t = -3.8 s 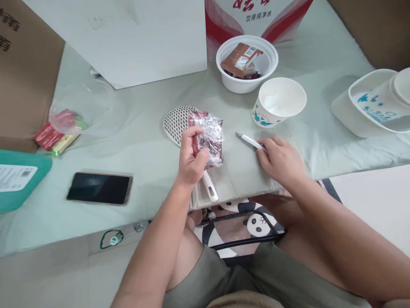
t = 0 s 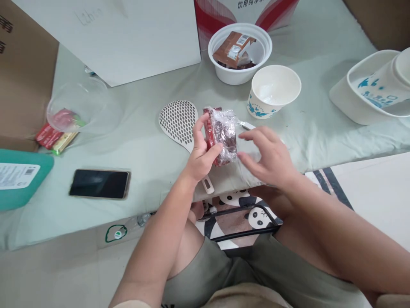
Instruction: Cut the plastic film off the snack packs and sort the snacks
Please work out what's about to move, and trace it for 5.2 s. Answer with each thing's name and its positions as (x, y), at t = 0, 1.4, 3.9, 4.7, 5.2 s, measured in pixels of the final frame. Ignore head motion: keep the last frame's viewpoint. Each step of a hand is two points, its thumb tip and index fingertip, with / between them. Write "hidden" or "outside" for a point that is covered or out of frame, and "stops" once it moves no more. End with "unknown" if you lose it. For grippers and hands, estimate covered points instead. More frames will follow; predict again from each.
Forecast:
clear plastic film: (223, 135) (232, 158) (228, 143) (215, 131) (235, 143)
bunch of brown and red snack packs: (220, 136) (231, 143) (228, 132) (214, 134) (217, 139)
left hand: (221, 144)/(208, 115) (230, 146)/(220, 117) (206, 128)/(208, 136) (224, 134)/(217, 126) (227, 140)/(220, 134)
right hand: (239, 150)/(238, 137) (237, 143)/(240, 135) (231, 126)/(228, 124) (233, 133)/(225, 132) (255, 113)/(252, 123)

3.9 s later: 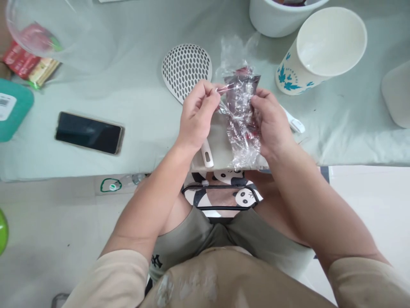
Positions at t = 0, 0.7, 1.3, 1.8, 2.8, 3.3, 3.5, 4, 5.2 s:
clear plastic film: (240, 115) (228, 95) (248, 117) (250, 106) (241, 97) (232, 98) (222, 94) (216, 94) (242, 115)
bunch of brown and red snack packs: (242, 103) (226, 99) (229, 106) (219, 103) (212, 106) (220, 100) (201, 91) (179, 84) (256, 107)
left hand: (220, 87)/(218, 101) (240, 100)/(232, 90) (241, 110)/(234, 101) (227, 98)/(225, 100) (218, 106)/(216, 100) (221, 96)/(222, 93) (199, 82)/(200, 89) (166, 66)/(188, 75) (254, 116)/(237, 81)
right hand: (249, 94)/(245, 93) (250, 102)/(241, 100) (285, 81)/(275, 95) unknown

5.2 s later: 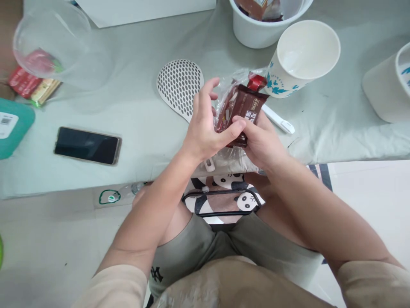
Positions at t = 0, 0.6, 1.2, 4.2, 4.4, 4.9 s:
clear plastic film: (232, 120) (229, 128) (226, 131) (216, 129) (216, 148) (227, 113)
bunch of brown and red snack packs: (245, 111) (254, 113) (253, 113) outside stops
left hand: (243, 120)/(225, 89) (222, 125)/(219, 120) (208, 110)/(203, 117) (192, 101)/(188, 106) (200, 114)/(193, 122) (144, 46)/(192, 84)
right hand: (231, 116)/(235, 106) (247, 113)/(248, 106) (250, 110)/(246, 112) (256, 122)/(264, 79) (241, 131)/(263, 82) (278, 90)/(272, 107)

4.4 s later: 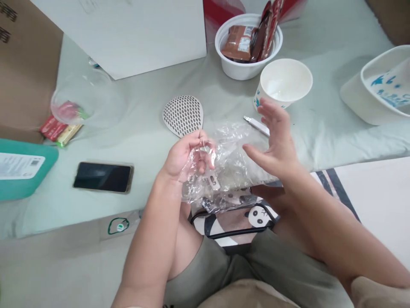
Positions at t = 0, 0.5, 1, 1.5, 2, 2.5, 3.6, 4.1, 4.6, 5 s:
clear plastic film: (223, 167) (228, 135) (220, 136) (220, 133) (234, 146) (220, 173) (224, 165) (210, 153) (212, 166) (210, 157)
left hand: (206, 140)/(200, 146) (162, 100)/(197, 116) (173, 121)/(168, 126) (236, 182)/(236, 165) (221, 186)/(227, 190) unknown
right hand: (243, 149)/(255, 109) (269, 111)/(267, 125) (280, 108)/(273, 124) (272, 110)/(269, 121) (278, 109)/(275, 120) (265, 122)/(270, 131) (273, 128)/(273, 136) (244, 144)/(245, 121) (246, 137)/(243, 124) (245, 142)/(246, 120)

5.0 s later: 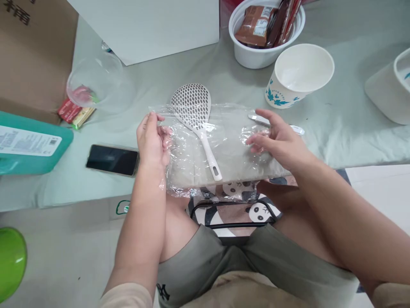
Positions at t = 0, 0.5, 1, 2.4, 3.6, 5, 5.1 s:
clear plastic film: (215, 147) (228, 144) (227, 139) (218, 132) (225, 123) (214, 137) (215, 141)
left hand: (156, 105)/(160, 120) (189, 136)/(181, 120) (182, 128)/(179, 122) (160, 113)/(161, 120) (177, 113)/(181, 121) (175, 124)/(165, 109) (179, 123)/(167, 106)
right hand: (251, 133)/(255, 111) (281, 110)/(293, 93) (279, 115)/(283, 97) (259, 124)/(269, 117) (261, 124)/(268, 122) (250, 153)/(252, 136) (257, 146)/(256, 133)

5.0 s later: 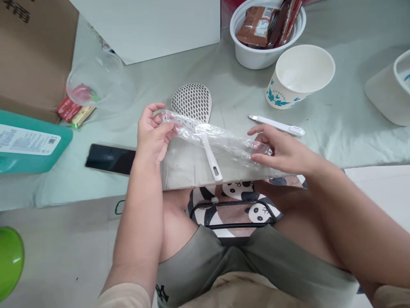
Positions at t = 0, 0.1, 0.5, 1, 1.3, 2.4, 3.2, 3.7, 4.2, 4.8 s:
clear plastic film: (215, 137) (216, 141) (233, 155) (215, 150) (205, 150) (222, 135) (232, 164) (231, 166) (218, 147) (231, 138)
left hand: (176, 124)/(165, 108) (179, 122)/(168, 105) (226, 134)/(221, 107) (202, 106)/(190, 95) (184, 101)/(169, 94) (176, 108)/(169, 114) (217, 137)/(213, 115) (220, 124)/(207, 93) (206, 110)/(198, 99) (213, 115)/(211, 111)
right hand: (251, 153)/(253, 136) (258, 146)/(257, 132) (229, 164)/(222, 146) (227, 196)/(208, 178) (229, 202)/(207, 186) (264, 150)/(254, 160) (267, 134)/(259, 128) (222, 202)/(215, 191) (219, 201)/(215, 204) (262, 171)/(244, 183)

